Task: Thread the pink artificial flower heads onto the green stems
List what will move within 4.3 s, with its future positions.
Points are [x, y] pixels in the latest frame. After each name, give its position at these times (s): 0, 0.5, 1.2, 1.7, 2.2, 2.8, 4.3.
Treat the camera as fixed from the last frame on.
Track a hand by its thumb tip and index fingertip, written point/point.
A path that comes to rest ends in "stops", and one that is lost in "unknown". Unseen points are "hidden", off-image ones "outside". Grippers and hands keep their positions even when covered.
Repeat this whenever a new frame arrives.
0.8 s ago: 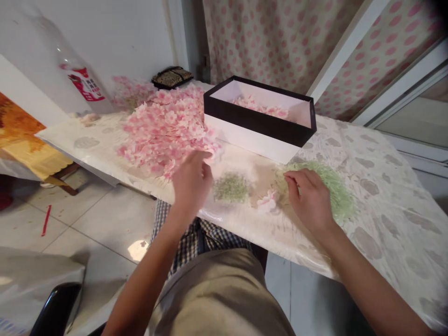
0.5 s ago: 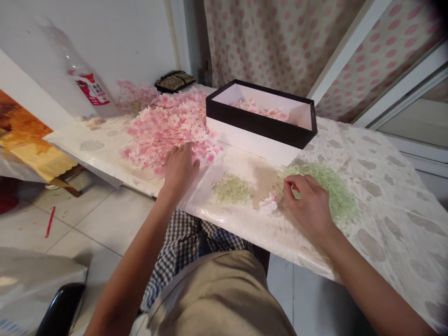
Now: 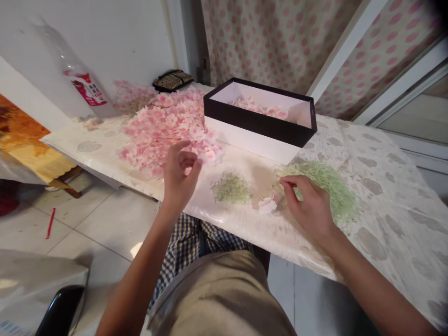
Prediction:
pale pink flower head: [198, 161] [249, 216] [258, 237] [258, 243] [261, 248] [264, 250] [279, 235]
pale pink flower head: [267, 203] [267, 203] [267, 203] [267, 203] [267, 203] [267, 203] [323, 273]
thin green stem: [279, 182] [269, 195] [250, 221] hidden hidden hidden hidden
left hand: [202, 163]/[193, 144] [243, 216]/[241, 195] [255, 240]/[255, 213] [252, 237]/[244, 211] [256, 247]/[253, 221] [259, 248]/[256, 225] [284, 238]/[275, 252]
right hand: [287, 185]/[280, 183] [258, 227]/[257, 233] [257, 232]/[256, 224] [264, 248]/[262, 256] [262, 247]/[266, 250] [269, 255]/[271, 260] [323, 273]/[331, 270]

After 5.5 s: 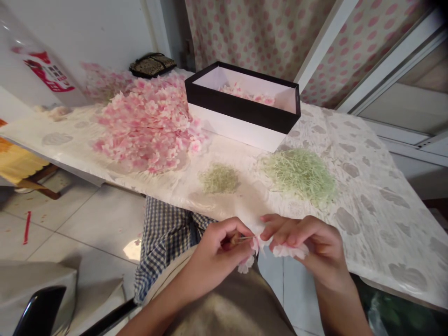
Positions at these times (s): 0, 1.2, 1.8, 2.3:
pale pink flower head: [247, 259] [248, 263] [238, 277] [242, 285]
pale pink flower head: [290, 250] [270, 260] [262, 258] [262, 263]
thin green stem: [243, 239] [246, 239] [248, 248] [252, 258]
left hand: [259, 242]/[253, 245] [245, 230]/[250, 235] [258, 253]/[258, 261] [258, 263]/[257, 270]
right hand: [291, 250]/[295, 247] [276, 268]/[274, 263] [263, 259]/[263, 260] [262, 261]/[262, 268]

